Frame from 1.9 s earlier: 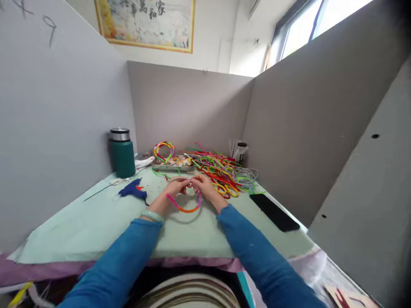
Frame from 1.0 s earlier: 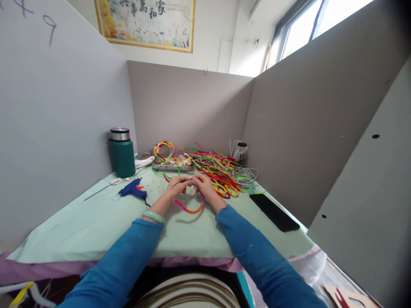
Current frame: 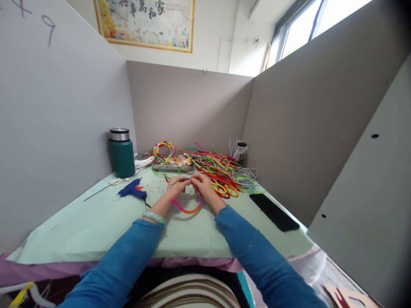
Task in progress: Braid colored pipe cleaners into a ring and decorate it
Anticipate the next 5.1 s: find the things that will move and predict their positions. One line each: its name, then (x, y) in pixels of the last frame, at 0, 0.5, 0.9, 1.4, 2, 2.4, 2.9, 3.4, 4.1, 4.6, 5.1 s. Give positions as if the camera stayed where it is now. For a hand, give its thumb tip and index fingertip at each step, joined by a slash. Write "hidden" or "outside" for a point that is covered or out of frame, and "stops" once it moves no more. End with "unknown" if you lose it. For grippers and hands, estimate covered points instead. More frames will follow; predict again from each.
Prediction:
multicolored pipe cleaner braid: (191, 211) (192, 211) (192, 211) (194, 205) (195, 201) (194, 200) (195, 198) (195, 198) (190, 209) (191, 204) (191, 207)
right hand: (192, 179)/(192, 179) (192, 179)/(193, 179) (192, 180)/(192, 180) (197, 179)/(196, 180) (196, 182)/(196, 183) (196, 183)/(195, 184) (194, 184)/(194, 185) (195, 185)/(194, 185) (190, 187)/(190, 188) (194, 182)/(194, 183) (194, 181)/(192, 181)

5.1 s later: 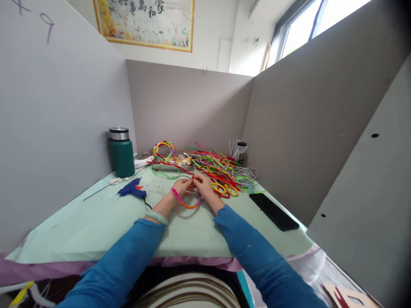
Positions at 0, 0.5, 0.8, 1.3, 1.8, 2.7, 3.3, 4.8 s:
multicolored pipe cleaner braid: (191, 207) (184, 206) (181, 201) (185, 207) (183, 203) (180, 201) (181, 202) (185, 201)

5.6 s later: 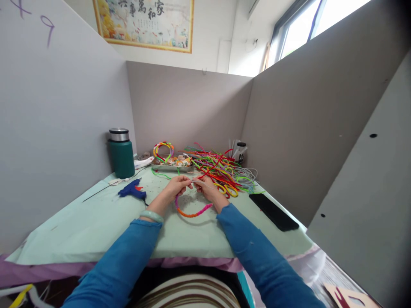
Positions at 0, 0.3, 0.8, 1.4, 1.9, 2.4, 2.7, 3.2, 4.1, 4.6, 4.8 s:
right hand: (193, 179)/(197, 185) (193, 179)/(195, 185) (193, 180)/(195, 184) (193, 179)/(193, 181) (193, 180)/(192, 183) (191, 180)/(190, 183) (191, 181)/(190, 183) stops

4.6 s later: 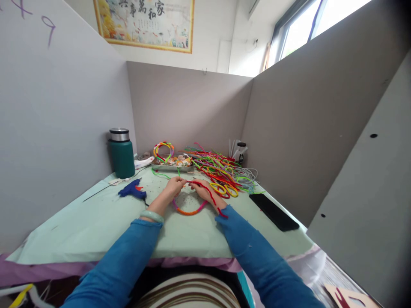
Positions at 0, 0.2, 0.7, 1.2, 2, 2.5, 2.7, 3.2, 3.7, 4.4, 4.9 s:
right hand: (190, 182)/(188, 185) (191, 182)/(188, 185) (195, 180)/(192, 183) (191, 183)/(190, 186) (189, 184)/(189, 188) (192, 182)/(192, 182) (195, 182)/(193, 181) (194, 183)/(193, 183) (193, 183)/(193, 182) (198, 176)/(197, 177) (203, 170)/(201, 174)

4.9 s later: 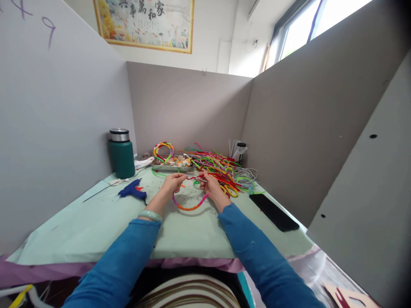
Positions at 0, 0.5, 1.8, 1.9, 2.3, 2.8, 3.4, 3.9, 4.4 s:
multicolored pipe cleaner braid: (183, 209) (181, 214) (179, 219) stops
left hand: (189, 176)/(186, 179) (193, 180)/(191, 183) (194, 186)/(190, 188) stops
right hand: (203, 170)/(201, 175) (194, 179)/(194, 182) (191, 185)/(191, 185) stops

